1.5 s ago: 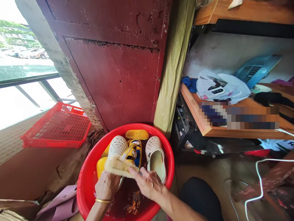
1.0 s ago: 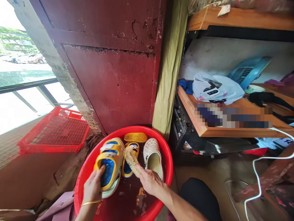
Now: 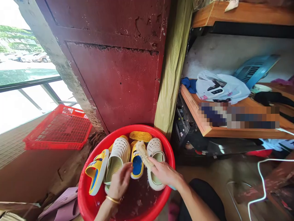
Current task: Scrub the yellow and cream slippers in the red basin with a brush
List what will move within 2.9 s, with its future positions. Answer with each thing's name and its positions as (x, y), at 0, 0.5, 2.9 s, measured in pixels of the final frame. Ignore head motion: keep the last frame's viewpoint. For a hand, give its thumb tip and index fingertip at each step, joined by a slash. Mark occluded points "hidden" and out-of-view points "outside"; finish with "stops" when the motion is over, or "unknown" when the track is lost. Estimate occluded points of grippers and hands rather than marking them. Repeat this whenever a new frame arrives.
scrub brush with blue handle: (145, 156) (146, 162) (143, 161)
yellow slipper with blue insole: (137, 161) (136, 158) (132, 176)
left hand: (129, 170)/(130, 165) (136, 177)/(133, 163) (128, 174)/(126, 165)

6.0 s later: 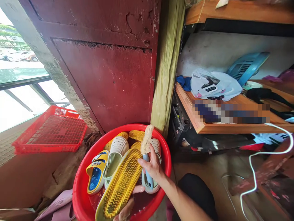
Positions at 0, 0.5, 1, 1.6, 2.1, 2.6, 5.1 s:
scrub brush with blue handle: (147, 147) (150, 142) (157, 144) (155, 147) (122, 171) (133, 165) (152, 169)
yellow slipper with blue insole: (121, 184) (114, 179) (96, 169) (89, 175) stops
cream clog: (153, 167) (153, 167) (153, 167) (134, 175) (130, 162) (132, 163) (129, 151)
left hand: (122, 190)/(134, 179) (121, 180)/(130, 177) (92, 169)/(92, 170) (139, 178)/(136, 167) (124, 178)/(123, 170) (124, 179)/(122, 168) (109, 171)/(109, 152)
right hand: (139, 160)/(145, 144) (146, 153)/(151, 140) (158, 158)/(159, 143) (153, 160)/(156, 144) (141, 179)/(131, 170) (148, 172)/(139, 164) (145, 151)/(149, 141)

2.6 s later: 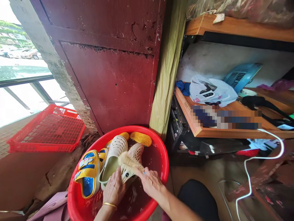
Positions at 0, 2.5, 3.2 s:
scrub brush with blue handle: (132, 165) (150, 170) (153, 143)
cream clog: (131, 163) (130, 151) (96, 162)
cream clog: (113, 159) (113, 159) (119, 145)
left hand: (122, 180)/(120, 168) (108, 170)/(109, 151) (123, 165)/(125, 151)
right hand: (146, 174)/(138, 164) (144, 152)/(148, 142) (152, 151)/(156, 142)

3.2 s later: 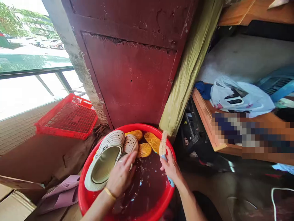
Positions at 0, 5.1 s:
cream clog: (129, 149) (117, 175)
left hand: (131, 167)/(134, 153) (140, 183)/(141, 166)

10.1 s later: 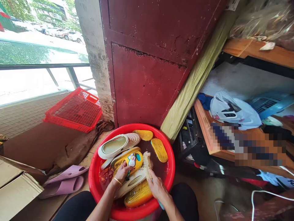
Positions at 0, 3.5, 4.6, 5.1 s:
scrub brush with blue handle: (147, 167) (152, 147) (158, 146) (148, 155)
small yellow slipper with cartoon figure: (129, 162) (146, 153) (146, 153) hidden
small yellow slipper with green decoration: (143, 134) (143, 134) (145, 138) (134, 159)
right hand: (150, 179)/(148, 169) (152, 160)/(152, 152) (158, 156)/(158, 151) unknown

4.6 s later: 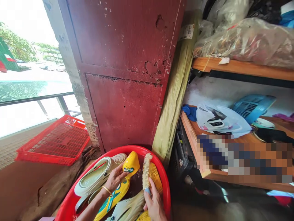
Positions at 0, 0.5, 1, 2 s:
scrub brush with blue handle: (147, 173) (134, 190) (115, 213) (133, 176)
small yellow slipper with green decoration: (130, 165) (113, 202) (113, 203) (115, 203)
left hand: (130, 172)/(131, 164) (115, 199)/(118, 191) unknown

